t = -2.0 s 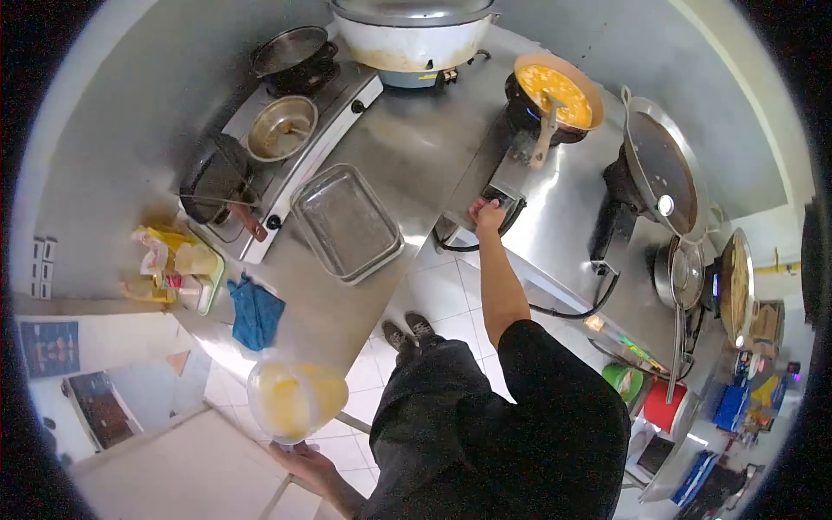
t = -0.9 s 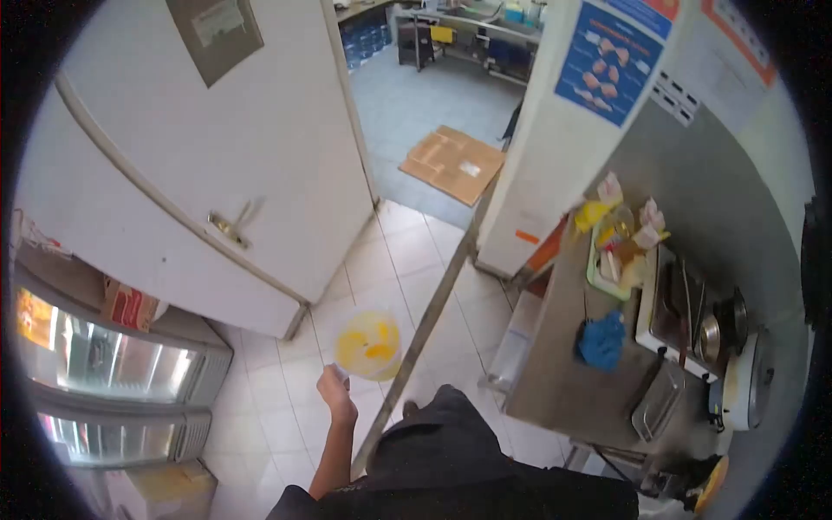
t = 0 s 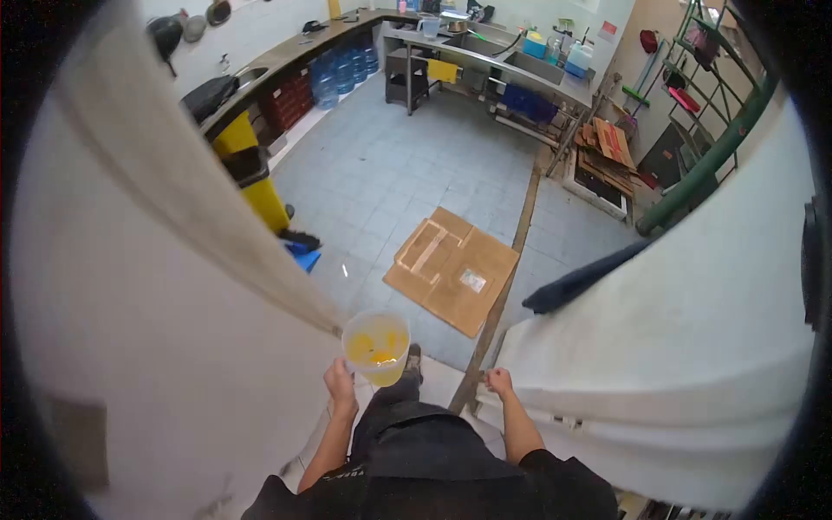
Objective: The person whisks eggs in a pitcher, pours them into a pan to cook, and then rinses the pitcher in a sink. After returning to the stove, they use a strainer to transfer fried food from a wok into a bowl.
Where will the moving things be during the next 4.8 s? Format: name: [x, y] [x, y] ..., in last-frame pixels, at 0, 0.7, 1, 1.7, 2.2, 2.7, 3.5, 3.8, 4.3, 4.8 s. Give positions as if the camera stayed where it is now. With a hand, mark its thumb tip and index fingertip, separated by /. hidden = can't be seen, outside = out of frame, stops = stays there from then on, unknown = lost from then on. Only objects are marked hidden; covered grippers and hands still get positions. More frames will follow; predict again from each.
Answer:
clear plastic pitcher: [377, 346] [441, 130] [445, 90] [469, 31] [477, 53] [476, 62] [473, 62] [475, 61] [479, 59] [462, 51]
left hand: [339, 355]/[350, 364] [420, 126]/[424, 132] [427, 87]/[431, 91] [458, 28]/[460, 31] [468, 48]/[467, 52] [470, 57]/[467, 61] [468, 57]/[465, 61] [469, 56]/[467, 60] stops
right hand: [490, 369]/[486, 376] [505, 242]/[502, 243] [499, 115]/[499, 121] [513, 37]/[519, 44] [518, 31]/[519, 32] [521, 31]/[523, 33] [487, 47]/[488, 51] stops

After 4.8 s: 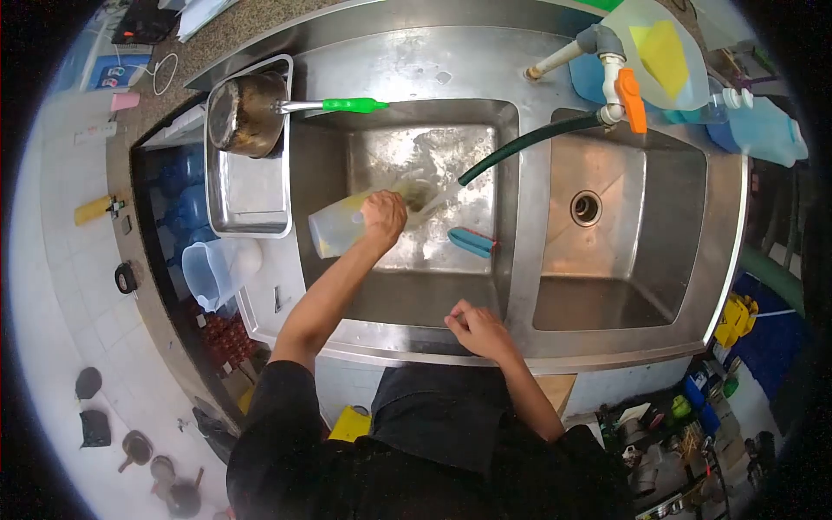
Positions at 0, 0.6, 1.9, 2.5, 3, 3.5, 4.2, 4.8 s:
clear plastic pitcher: [348, 221] [422, 201] [437, 203] [441, 198] [404, 217] [330, 254] [425, 225] [438, 204]
left hand: [395, 201]/[391, 203] [385, 201]/[384, 213] [395, 202]/[398, 218] [402, 192]/[401, 208] [401, 195]/[392, 206] [371, 211]/[362, 216] [408, 216]/[397, 231] [411, 200]/[425, 209]
right hand: [450, 317]/[458, 313] [452, 316]/[460, 312] [453, 312]/[461, 309] [451, 309]/[459, 306] [446, 306]/[454, 303] [468, 155]/[487, 151] [471, 177]/[478, 173] [445, 191]/[443, 189]

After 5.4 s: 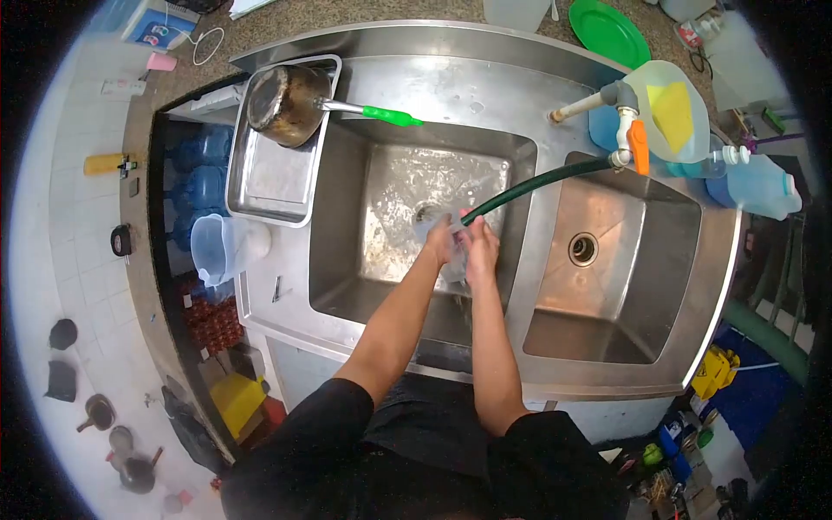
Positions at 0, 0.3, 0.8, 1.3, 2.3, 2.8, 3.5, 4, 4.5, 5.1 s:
clear plastic pitcher: [446, 242] [439, 217] [412, 227] [435, 207] [451, 217] [447, 219] [371, 251] [360, 262] [390, 224] [366, 233]
left hand: [447, 210]/[460, 218] [424, 229]/[428, 248] [399, 238]/[391, 256] [431, 219]/[419, 234] [427, 212]/[417, 227] [428, 217]/[418, 236] [421, 228]/[411, 228] [406, 228]/[391, 227] [367, 249]/[368, 264] [356, 256]/[365, 257]
right hand: [484, 212]/[472, 206] [497, 227]/[487, 218] [474, 207]/[459, 205] [473, 241]/[470, 252] [442, 283]/[444, 291] [441, 287]/[444, 294] [431, 288]/[437, 297] [434, 289]/[441, 296] [500, 260]/[498, 263] [476, 260]/[474, 261]

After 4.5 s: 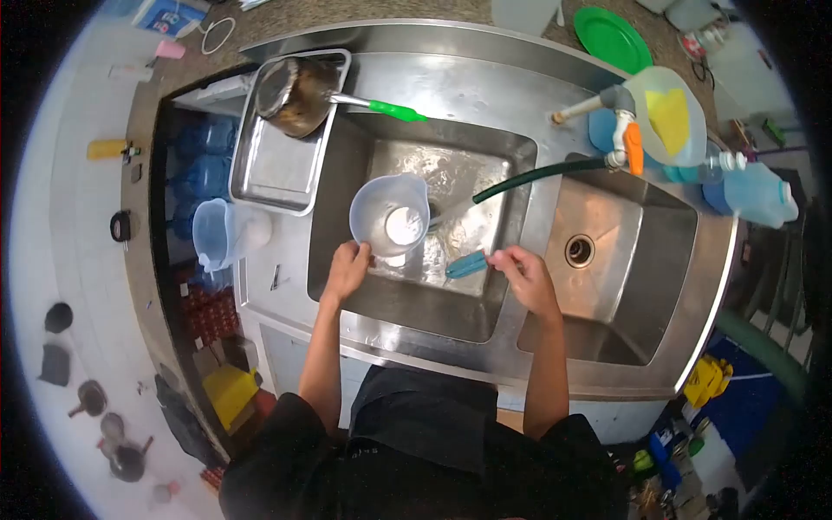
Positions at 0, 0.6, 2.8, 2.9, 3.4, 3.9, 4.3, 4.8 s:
clear plastic pitcher: [390, 216] [365, 227] hidden [367, 344] hidden hidden hidden hidden
left hand: [367, 240]/[367, 254] [355, 249]/[364, 250] [403, 318]/[413, 287] [427, 367]/[437, 352] [432, 429]/[437, 423] [479, 453]/[481, 445] outside outside/[511, 519]
right hand: [497, 254]/[495, 257] [473, 254]/[471, 256] [450, 385]/[475, 362] [464, 461]/[467, 438] outside [383, 488]/[384, 483] [417, 510]/[417, 507] outside

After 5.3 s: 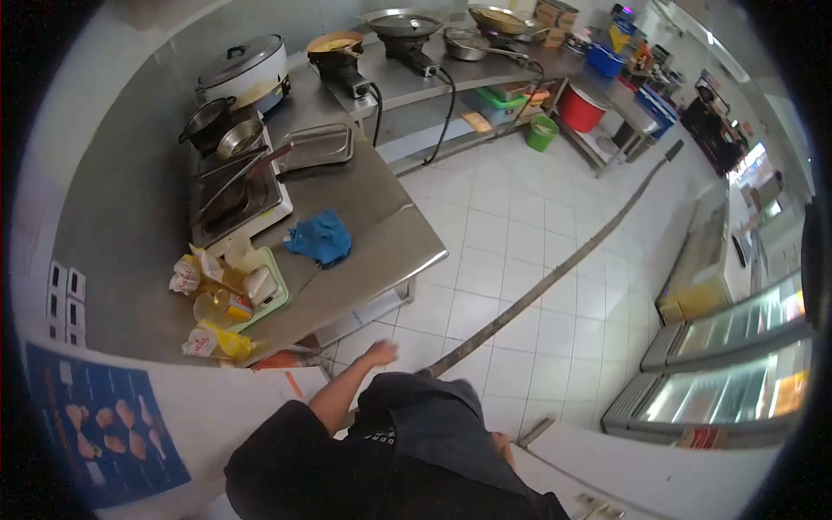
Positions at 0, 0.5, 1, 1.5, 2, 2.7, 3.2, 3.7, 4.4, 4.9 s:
slotted spatula: hidden [340, 51] [340, 51] [340, 51] [340, 51] [340, 51] [340, 51] [340, 51] [335, 43] [350, 32]
left hand: [394, 353]/[391, 350] [475, 223]/[467, 221] [428, 170]/[424, 174] [402, 140]/[404, 146] [448, 171]/[451, 172] [489, 146]/[495, 148] [479, 157]/[484, 162] [414, 115]/[421, 121] [356, 75]/[361, 80] [353, 61]/[358, 66]
right hand: [487, 435]/[483, 436] [539, 317]/[536, 321] [515, 164]/[514, 168] [529, 150]/[527, 153] [536, 68]/[535, 73] [532, 65]/[530, 65] [539, 74]/[536, 76] [500, 108]/[507, 111] [340, 38]/[341, 36] [351, 13]/[353, 13]

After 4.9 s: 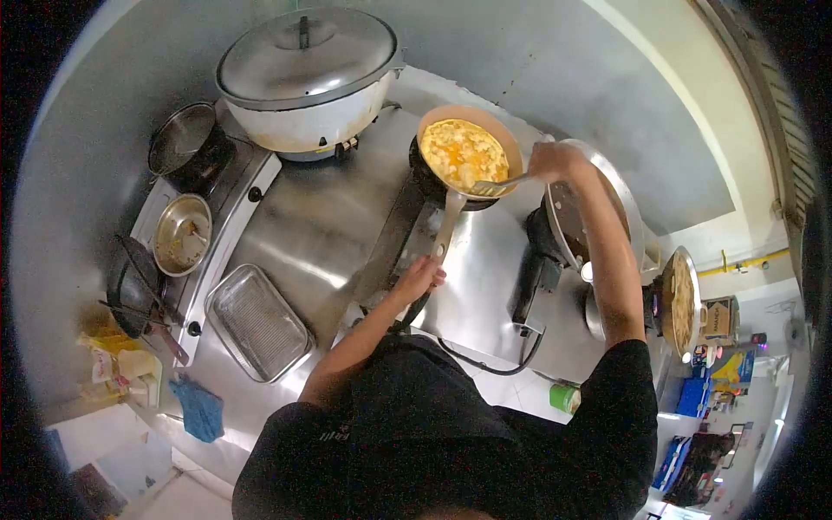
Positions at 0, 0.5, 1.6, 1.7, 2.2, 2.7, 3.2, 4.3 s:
slotted spatula: [502, 183] [478, 162] [490, 169] [487, 171] [478, 179] [445, 145] [485, 136] [481, 166]
left hand: [435, 255]/[438, 262] [404, 287]/[399, 295] [404, 287]/[397, 291] [404, 286]/[397, 291] [401, 291]/[395, 306] [435, 249]/[432, 256] [440, 242]/[442, 253] [443, 251]/[445, 254]
right hand: [535, 164]/[542, 164] [502, 169]/[505, 167] [508, 174]/[516, 174] [505, 174]/[514, 174] [513, 170]/[519, 174] [463, 156]/[469, 157] [503, 141]/[506, 142] [461, 177]/[465, 171]

